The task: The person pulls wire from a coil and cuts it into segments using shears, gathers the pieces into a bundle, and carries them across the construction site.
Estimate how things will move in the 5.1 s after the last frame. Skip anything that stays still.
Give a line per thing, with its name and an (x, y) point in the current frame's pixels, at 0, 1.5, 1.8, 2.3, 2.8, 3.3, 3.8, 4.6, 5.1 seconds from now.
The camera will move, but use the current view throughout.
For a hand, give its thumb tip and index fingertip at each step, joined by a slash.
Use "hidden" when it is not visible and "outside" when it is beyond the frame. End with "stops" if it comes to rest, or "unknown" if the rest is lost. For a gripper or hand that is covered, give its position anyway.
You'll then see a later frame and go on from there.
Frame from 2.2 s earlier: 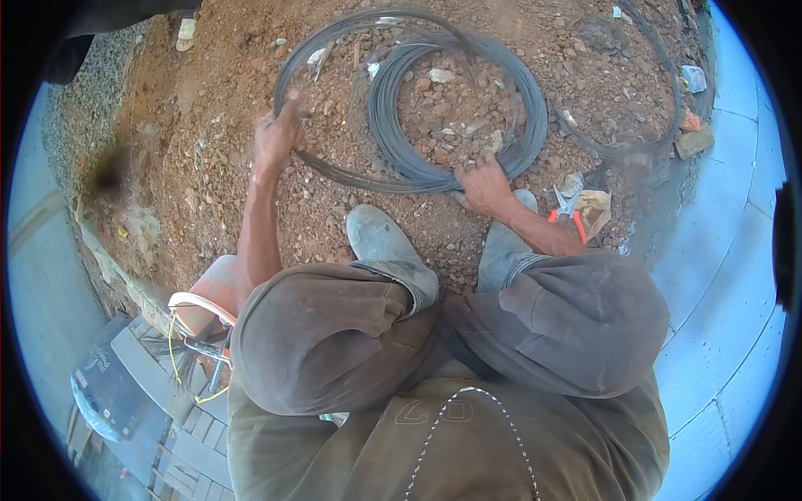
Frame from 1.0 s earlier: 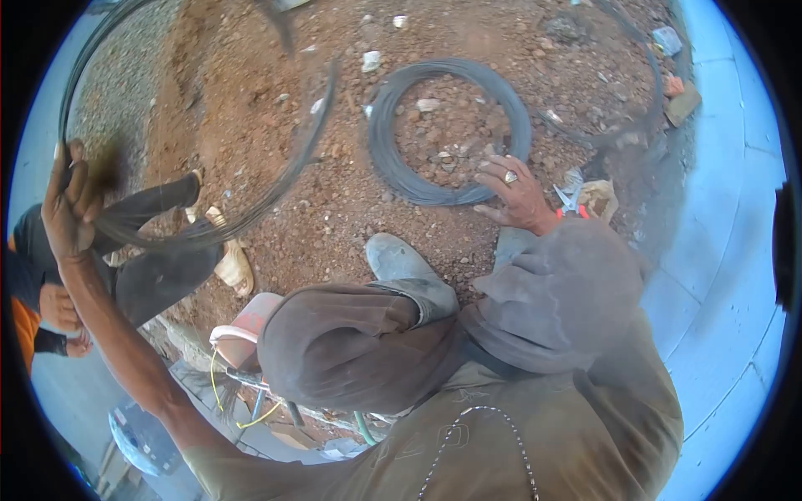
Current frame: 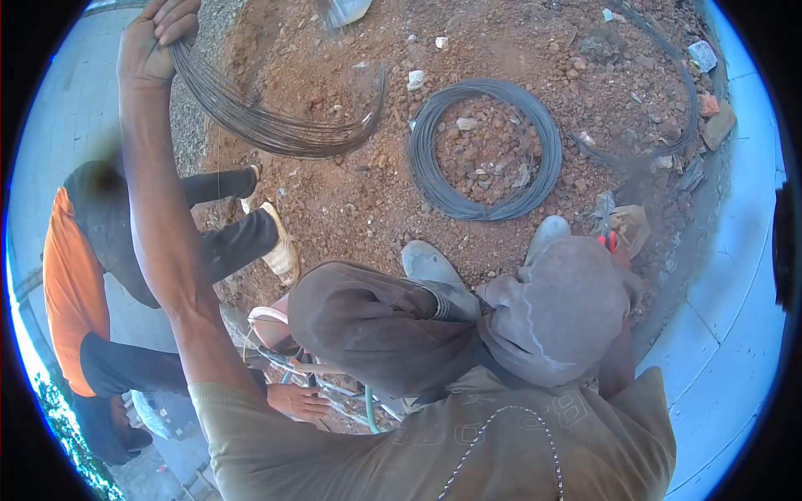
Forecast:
red-handled metal shears: (606, 230) (453, 113) (473, 117) (429, 135) (444, 151) (378, 152) (493, 176) hidden hidden
thick bundle of wire strands: (244, 125) (260, 177) (277, 157) (297, 153) (284, 137) (297, 133) (247, 134) (283, 11) (278, 44)
left hand: outside outside outside outside outside outside (141, 22)/outside (229, 54)/(256, 52) (251, 74)/(264, 75)
right hand: (597, 243)/(622, 230) (494, 124)/(474, 98) (514, 133)/(495, 107) (467, 147)/(442, 115) (469, 158)/(459, 134) (415, 154)/(403, 127) (507, 191)/(500, 164) (488, 1)/outside (367, 1)/outside

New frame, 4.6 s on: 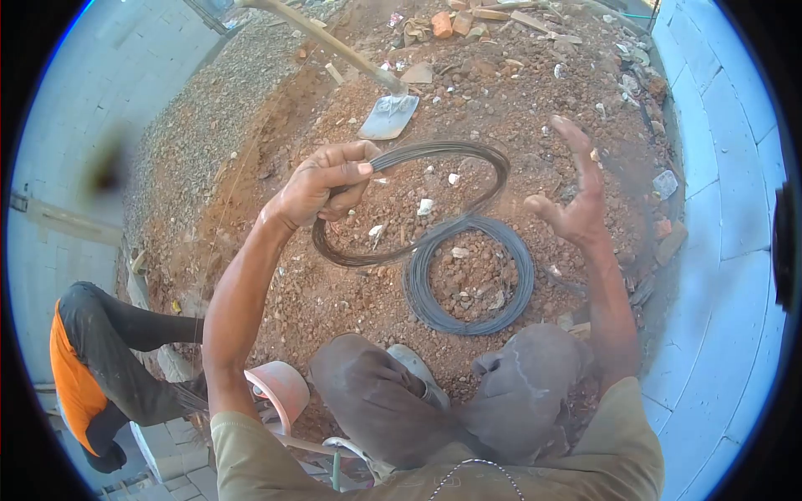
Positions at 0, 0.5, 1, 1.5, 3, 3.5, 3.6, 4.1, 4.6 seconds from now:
thick bundle of wire strands: (414, 153) (416, 182) (431, 39) (443, 32) (452, 180) (460, 70) (480, 87) (499, 103) (483, 167)
left hand: (368, 163)/(382, 170) (396, 194)/(393, 194) (342, 170)/(349, 171) (294, 154)/(313, 186) (275, 309)/(322, 322) (289, 152)/(367, 127) (298, 126)/(378, 108) (297, 132)/(318, 109) (416, 197)/(418, 217)
right hand: (527, 193)/(556, 126) (483, 188)/(472, 163) (624, 147)/(605, 176) (685, 162)/(676, 191) (626, 314)/(641, 348) (651, 246)/(654, 294) (657, 254)/(657, 300) (668, 271)/(674, 308) (668, 282)/(678, 308)

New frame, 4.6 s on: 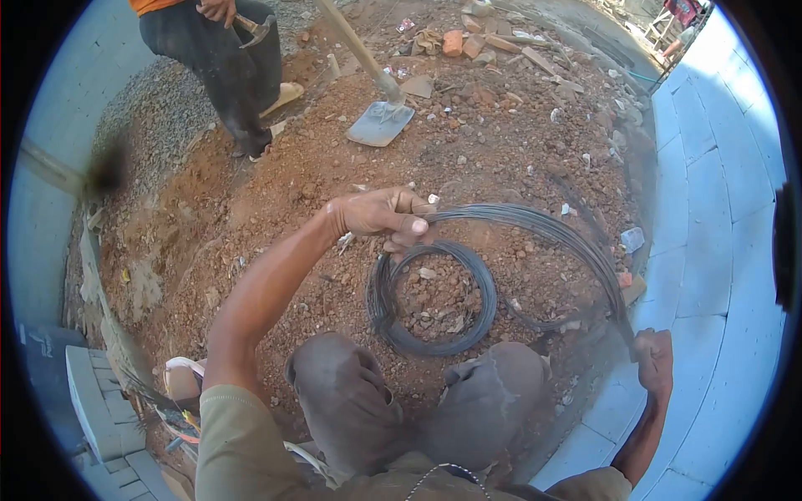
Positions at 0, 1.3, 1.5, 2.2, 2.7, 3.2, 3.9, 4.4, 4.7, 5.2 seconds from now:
thick bundle of wire strands: (495, 212) (565, 290) (519, 309) (687, 199) (640, 264) (694, 246) (672, 250) (691, 236) (671, 237) (603, 255)
left hand: (430, 230)/(422, 247) (382, 266)/(366, 260) (299, 266)/(289, 258) (576, 74)/(602, 16) (379, 256)/(377, 235) (552, 213)/(587, 127) (530, 218)/(514, 213) (587, 166)/(579, 163) (590, 142)/(596, 104) (392, 277)/(387, 264)
right hand: (634, 338)/(638, 360) (608, 396)/(602, 416) (597, 403)/(594, 423) (606, 344)/(586, 350) (577, 330)/(560, 333) (629, 411)/(612, 423) (628, 400)/(610, 407) (614, 384)/(595, 392) (593, 340)/(577, 345) (568, 316)/(556, 322)

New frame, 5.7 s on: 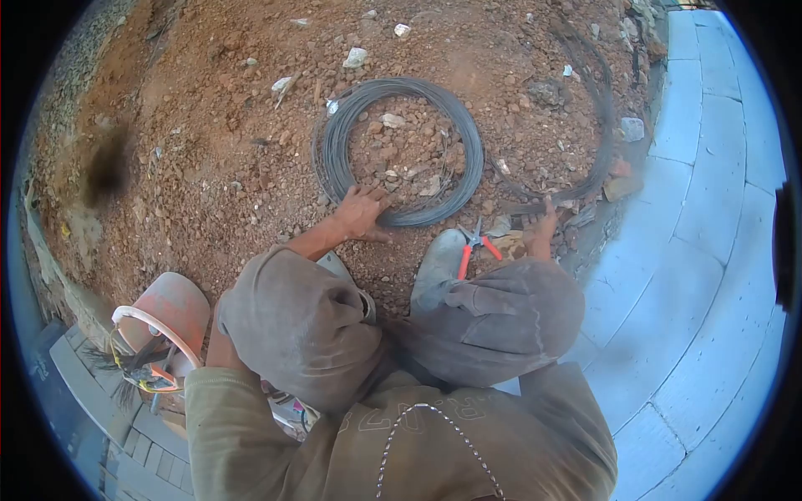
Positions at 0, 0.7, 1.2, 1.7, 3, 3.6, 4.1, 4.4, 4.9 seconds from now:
red-handled metal shears: (475, 244) (475, 244) (472, 246) (498, 259) (440, 182) (479, 222) (423, 244) (436, 223) (442, 243)
large coil of gray wire: (400, 153) (400, 153) (400, 153) (408, 181) (428, 189) (415, 188) stops
left hand: (389, 233)/(397, 198) (379, 228)/(391, 200) (359, 225)/(374, 192) (387, 267)/(388, 238) (421, 184)/(428, 163) (392, 147)/(402, 113) (400, 132)/(402, 123) (433, 130)/(427, 121) (364, 162)/(359, 150)
right hand: (548, 199)/(544, 200) (509, 240)/(519, 237) (468, 257)/(488, 241) (490, 262)/(495, 250) (441, 218)/(454, 175) (476, 250)/(465, 214) (436, 268)/(417, 243) (442, 250)/(426, 231) (456, 267)/(436, 243)

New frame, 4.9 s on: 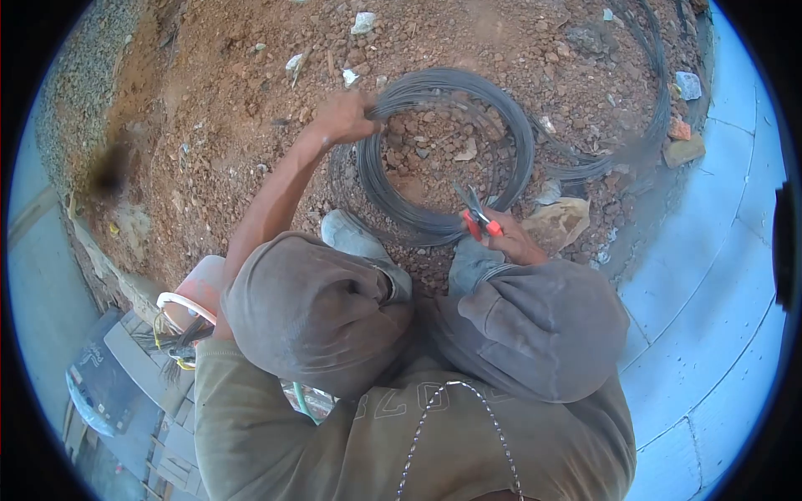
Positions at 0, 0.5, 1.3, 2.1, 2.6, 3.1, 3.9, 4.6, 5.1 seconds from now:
red-handled metal shears: (477, 214) (503, 226) (537, 166) (505, 174) (520, 171) (475, 153) (471, 135) (462, 141) (472, 151)
thin bundle of wire strands: (382, 110) (509, 137) (489, 150) (489, 150) (475, 127) (493, 113) (470, 111) (466, 117) (465, 131)
left hand: (380, 131)/(376, 118) (481, 154)/(485, 135) (464, 176)/(477, 143) (444, 169)/(478, 141) (456, 155)/(456, 135) (454, 116)/(453, 114) (440, 114)/(440, 131) (436, 129)/(431, 146) (446, 142)/(441, 157)
right hand: (488, 244)/(468, 215) (505, 258)/(487, 225) (516, 201)/(509, 162) (484, 204)/(479, 166) (499, 199)/(496, 167) (469, 190)/(464, 154) (471, 181)/(465, 160) (466, 188)/(455, 159) (466, 189)/(454, 143)

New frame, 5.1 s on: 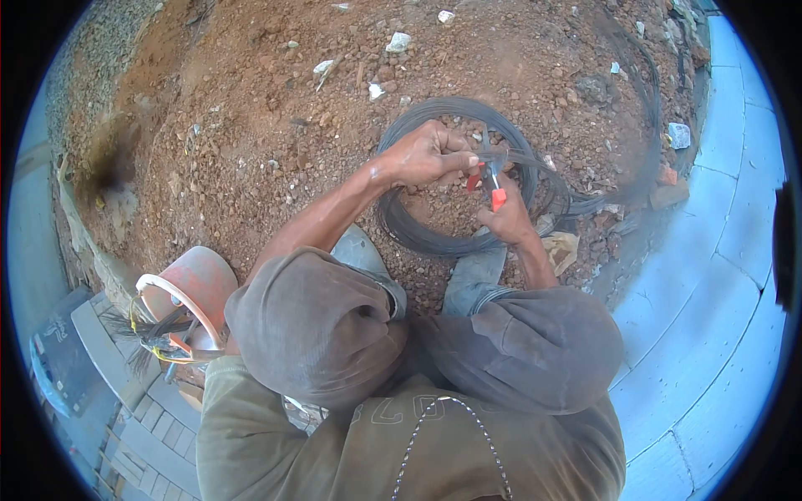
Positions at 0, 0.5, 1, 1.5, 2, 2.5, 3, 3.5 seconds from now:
red-handled metal shears: (490, 175) (483, 181) (478, 173) (477, 178) (478, 174) (477, 182) (521, 204) (577, 280)
thin bundle of wire strands: (495, 154) (489, 161) (490, 158) (483, 156) (486, 158) (479, 169) (384, 169) (261, 139)
left hand: (477, 161)/(469, 174) (472, 165)/(464, 180) (468, 166)/(459, 180) (461, 166)/(457, 177) (465, 166)/(456, 184) (467, 175)/(458, 191) (421, 120)/(431, 141) outside
right hand: (480, 210)/(475, 167) (476, 212)/(469, 189) (472, 212)/(463, 187) (468, 207)/(463, 194) (470, 205)/(466, 178) (471, 213)/(464, 194) (511, 233)/(508, 192) (567, 281)/(580, 258)

